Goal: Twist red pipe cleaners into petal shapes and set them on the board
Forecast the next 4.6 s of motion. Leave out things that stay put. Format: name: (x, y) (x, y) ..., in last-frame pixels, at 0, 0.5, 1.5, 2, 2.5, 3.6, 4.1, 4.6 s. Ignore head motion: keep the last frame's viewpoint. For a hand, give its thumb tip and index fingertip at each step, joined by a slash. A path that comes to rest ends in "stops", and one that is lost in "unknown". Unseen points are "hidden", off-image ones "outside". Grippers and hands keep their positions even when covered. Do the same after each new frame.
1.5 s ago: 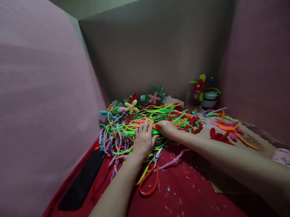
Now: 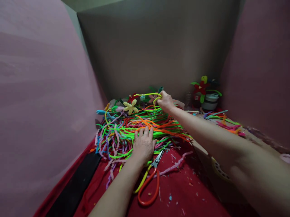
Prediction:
bunch of neon yellow pipe cleaners: (152, 95) (147, 109) (160, 77) (140, 75) (141, 137) (144, 140) (142, 140) hidden
single neon yellow pipe cleaner: hidden hidden hidden hidden hidden hidden (147, 105) (127, 126)
left hand: (155, 140)/(153, 128) (155, 140)/(153, 128) (153, 138)/(151, 128) (154, 135)/(149, 124) (135, 125)/(142, 129) (140, 126)/(144, 129) (137, 126)/(143, 127) unknown
right hand: (159, 99)/(158, 97) (156, 109)/(154, 107) (167, 83)/(164, 83) (147, 99)/(151, 103) (143, 127)/(144, 129) (151, 120)/(151, 118) (153, 105)/(153, 107) (145, 117)/(145, 121)

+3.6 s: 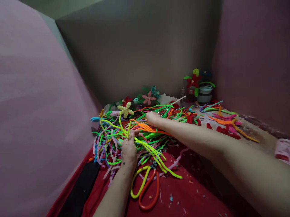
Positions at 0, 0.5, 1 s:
single neon yellow pipe cleaner: hidden (141, 107) (121, 131)
right hand: (148, 121)/(148, 119) (147, 106)/(147, 108) (139, 120)/(139, 124)

